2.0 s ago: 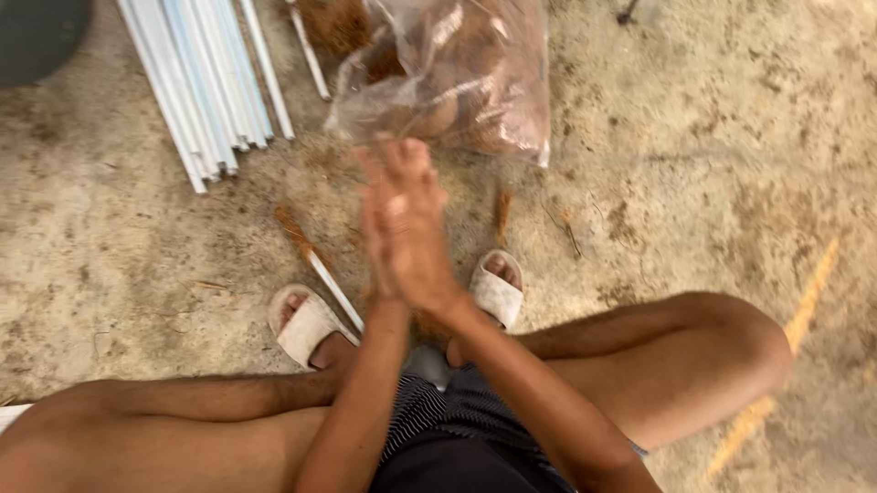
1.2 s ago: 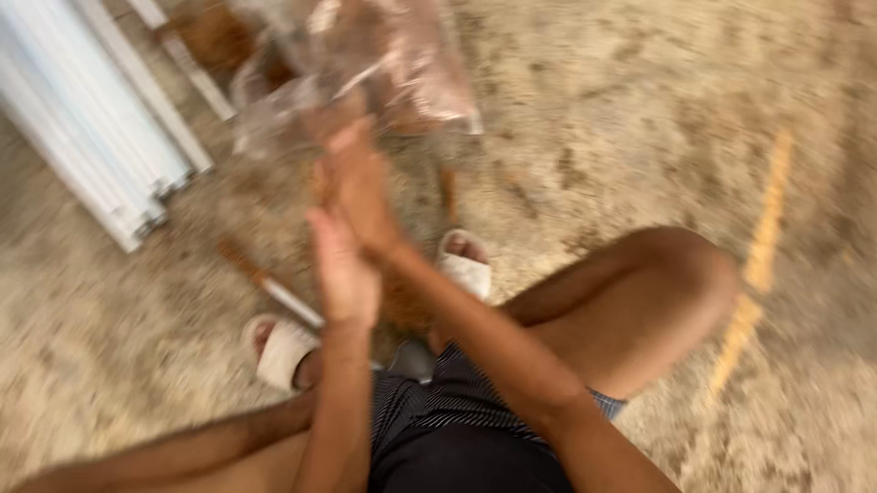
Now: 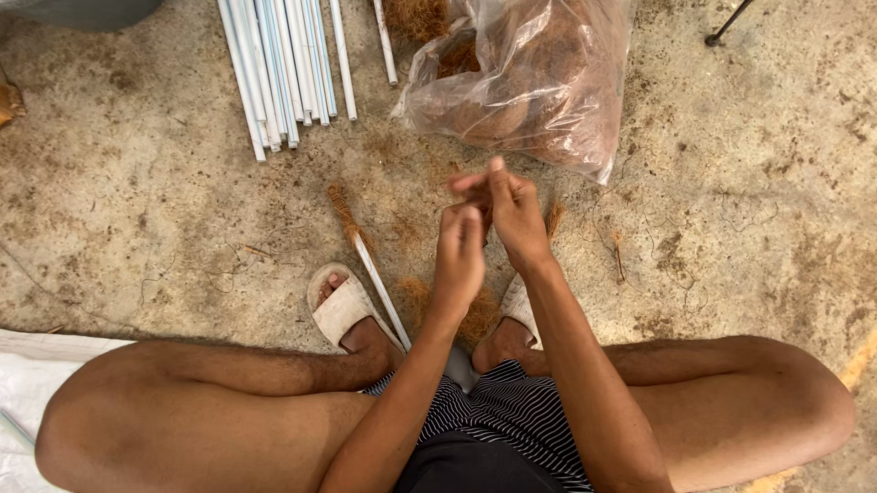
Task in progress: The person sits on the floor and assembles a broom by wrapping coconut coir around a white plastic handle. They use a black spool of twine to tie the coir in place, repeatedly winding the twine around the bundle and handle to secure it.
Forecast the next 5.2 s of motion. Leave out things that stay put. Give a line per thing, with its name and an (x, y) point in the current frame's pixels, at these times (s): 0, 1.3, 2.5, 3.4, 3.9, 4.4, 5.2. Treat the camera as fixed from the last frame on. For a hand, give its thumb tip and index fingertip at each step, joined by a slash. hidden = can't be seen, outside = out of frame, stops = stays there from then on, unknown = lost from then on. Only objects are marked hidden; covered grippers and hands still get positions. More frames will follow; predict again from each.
small tuft of brown coconut coir: hidden (503, 228) (425, 250) (373, 235) (384, 234) (408, 196) (494, 134)
left hand: (478, 211)/(489, 192) (498, 242)/(502, 209) (419, 244)/(419, 248) (364, 227)/(365, 230) (370, 224)/(373, 222) (366, 225)/(374, 227) (414, 230)/(418, 230)
right hand: (489, 162)/(451, 184) (486, 173)/(464, 193) (428, 250)/(438, 259) (364, 229)/(367, 233) (378, 220)/(380, 225) (413, 198)/(414, 205) (494, 129)/(487, 132)

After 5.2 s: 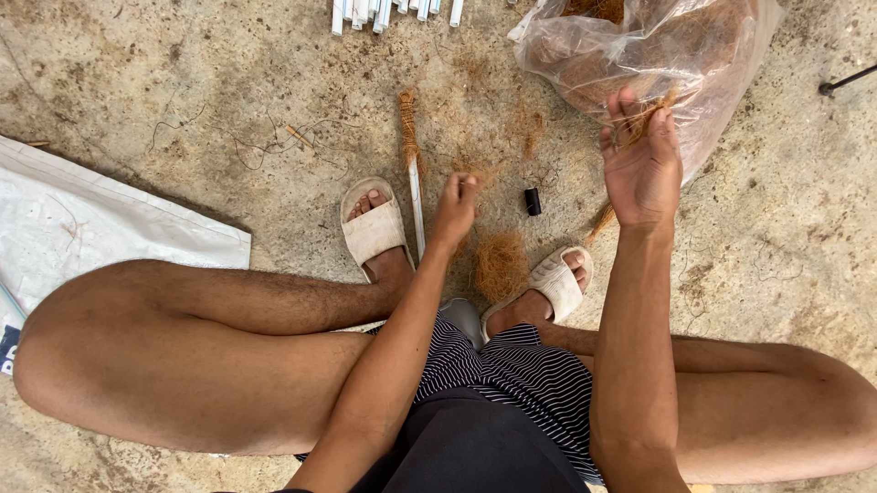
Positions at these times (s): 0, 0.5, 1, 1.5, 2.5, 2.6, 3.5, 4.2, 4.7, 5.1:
small tuft of brown coconut coir: (650, 118) (491, 140) (505, 158) (496, 156) hidden hidden (559, 155) hidden hidden hidden
left hand: (476, 181)/(476, 181) (491, 146)/(490, 135) (488, 148)/(494, 135) (487, 128)/(515, 112) (483, 153)/(534, 131) (483, 150)/(515, 123) (551, 172)/(554, 158) (490, 157)/(539, 112) (541, 159)/(559, 142) (555, 178)/(572, 164)
right hand: (652, 113)/(642, 112) (508, 142)/(502, 141) (519, 137)/(488, 172) (509, 141)/(497, 144) (553, 119)/(551, 75) (543, 118)/(553, 71) (640, 105)/(539, 82) (541, 152)/(532, 79) (614, 103)/(619, 45) (648, 75)/(631, 42)

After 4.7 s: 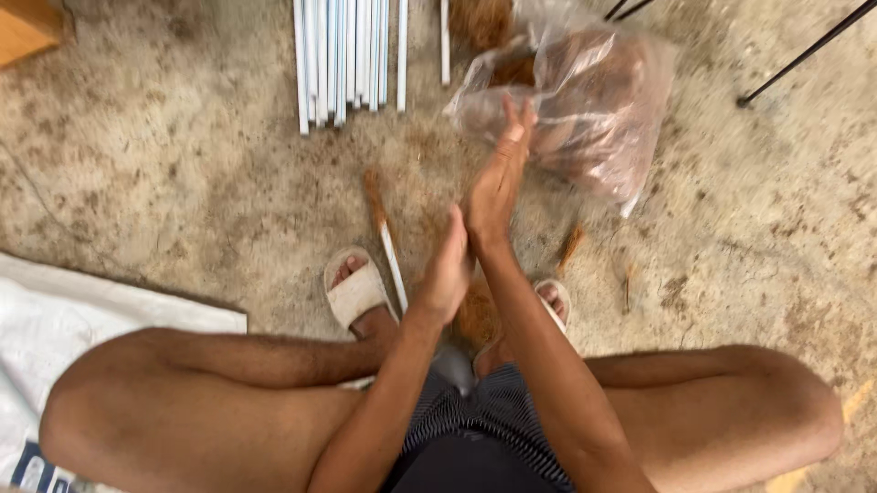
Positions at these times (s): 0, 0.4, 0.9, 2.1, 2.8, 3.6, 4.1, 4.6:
white plastic handle with coir-wrapped tip: (392, 262) (392, 262) (392, 262) (392, 262) (360, 253) (355, 248) (364, 276) (364, 276)
small tuft of brown coconut coir: hidden hidden (457, 229) (379, 237) (364, 228) (361, 227) (382, 238) (391, 252)
left hand: (452, 212)/(476, 197) (474, 225)/(491, 212) (439, 212)/(460, 200) (369, 240)/(356, 224) (351, 233)/(345, 224) (344, 232)/(335, 229) (378, 238)/(376, 235) (389, 248)/(389, 251)
right hand: (493, 161)/(492, 120) (517, 136)/(506, 116) (473, 200)/(463, 181) (389, 236)/(389, 240) (376, 224)/(377, 223) (375, 229)/(376, 229) (383, 243)/(383, 241) (390, 244)/(387, 248)

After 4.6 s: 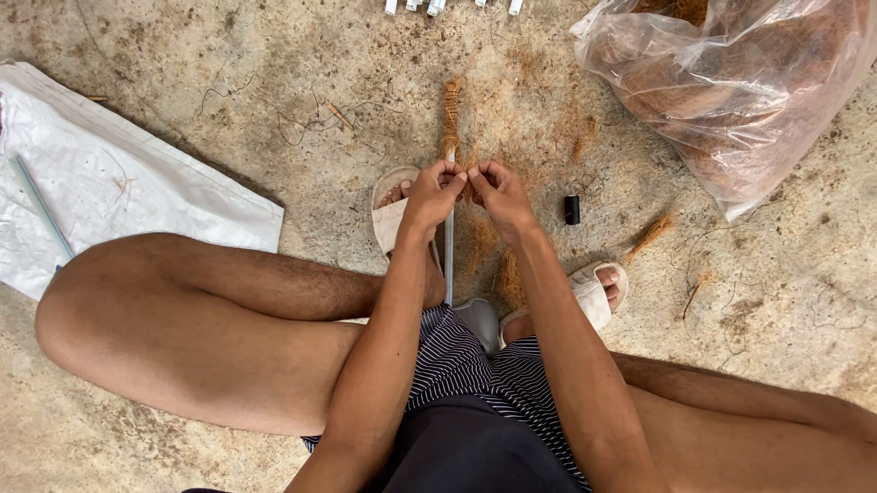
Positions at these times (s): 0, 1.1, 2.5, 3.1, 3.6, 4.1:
white plastic handle with coir-wrapped tip: (449, 216) (449, 216) (449, 216) (449, 216) (442, 187) (469, 180)
small tuft of brown coconut coir: (467, 181) (465, 192) (462, 183) (453, 174) (458, 164) (511, 163)
left hand: (466, 176)/(465, 178) (463, 178)/(466, 185) (459, 172)/(457, 177) (444, 154)/(438, 156) (451, 172)/(432, 156) (474, 165)/(452, 152)
right hand: (470, 172)/(466, 176) (467, 185)/(460, 187) (466, 188)/(463, 190) (457, 185)/(454, 187) (463, 168)/(459, 167) (517, 166)/(513, 168)

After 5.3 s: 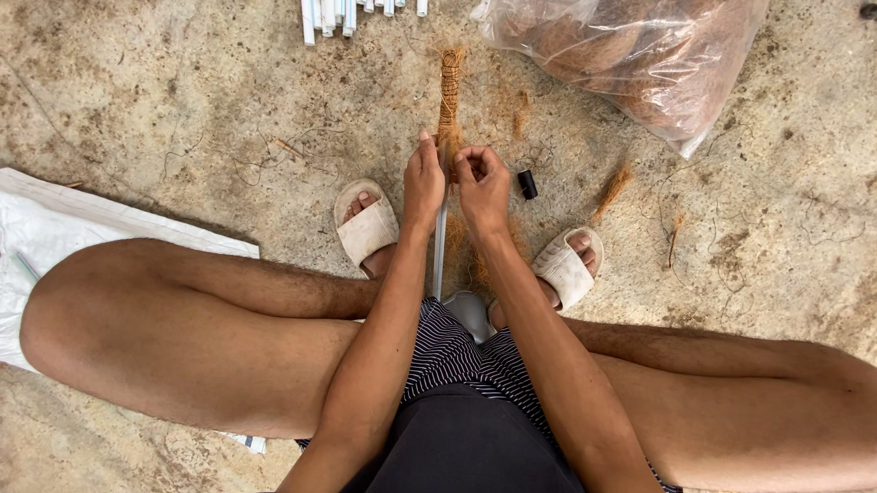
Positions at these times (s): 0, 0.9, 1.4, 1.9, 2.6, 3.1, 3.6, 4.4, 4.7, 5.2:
small tuft of brown coconut coir: (455, 155) (450, 140) stops
left hand: (426, 135)/(448, 161) (425, 136)/(451, 137) (403, 136)/(445, 133) (429, 135)/(453, 144) (436, 133)/(449, 143) (437, 134)/(450, 148) (439, 135)/(451, 140) (448, 137)/(453, 148) (443, 134)/(452, 151) (438, 136)/(448, 148)
right hand: (462, 158)/(458, 160) (457, 141)/(450, 135) (456, 152)/(459, 145) (468, 137)/(462, 135) (460, 140)/(462, 139) (455, 143)/(459, 153) (452, 144)/(465, 131) (455, 144)/(455, 142) (459, 138)/(460, 139) (453, 146)/(460, 125)

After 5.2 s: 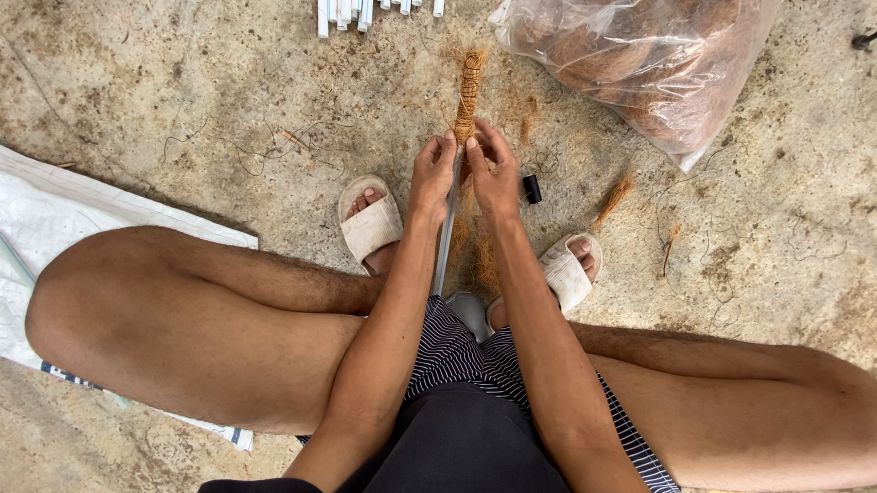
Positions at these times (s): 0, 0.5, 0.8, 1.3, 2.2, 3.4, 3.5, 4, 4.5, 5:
white plastic handle with coir-wrapped tip: (455, 178) (458, 177) (466, 167) (460, 169) (446, 178) (526, 99) (546, 102) (538, 183) (508, 182) (500, 181)
black spool of twine: (530, 189) (530, 189) (530, 189) (530, 189) (532, 194) (789, 140) (872, 144) (871, 239) (636, 160) (598, 159)
small tuft of brown coconut coir: (463, 137) (463, 138) (472, 121) (463, 131) (449, 139) (571, 5) (558, 32) (540, 123) (527, 89) (514, 90)
left hand: (454, 137)/(463, 149) (441, 139)/(447, 142) (471, 132)/(455, 99) (462, 142)/(446, 120) (450, 143)/(459, 141) outside/(604, 2) outside (531, 112)/(595, 89) (524, 74)/(552, 75) (510, 77)/(533, 81)
right hand: (469, 147)/(476, 126) (468, 143)/(455, 147) (468, 140)/(456, 144) (462, 141)/(449, 142) (526, 188)/(546, 172) (687, 152)/(693, 181) (712, 160)/(716, 190) (753, 216)/(742, 242) (623, 145)/(606, 156) (584, 142)/(602, 155)

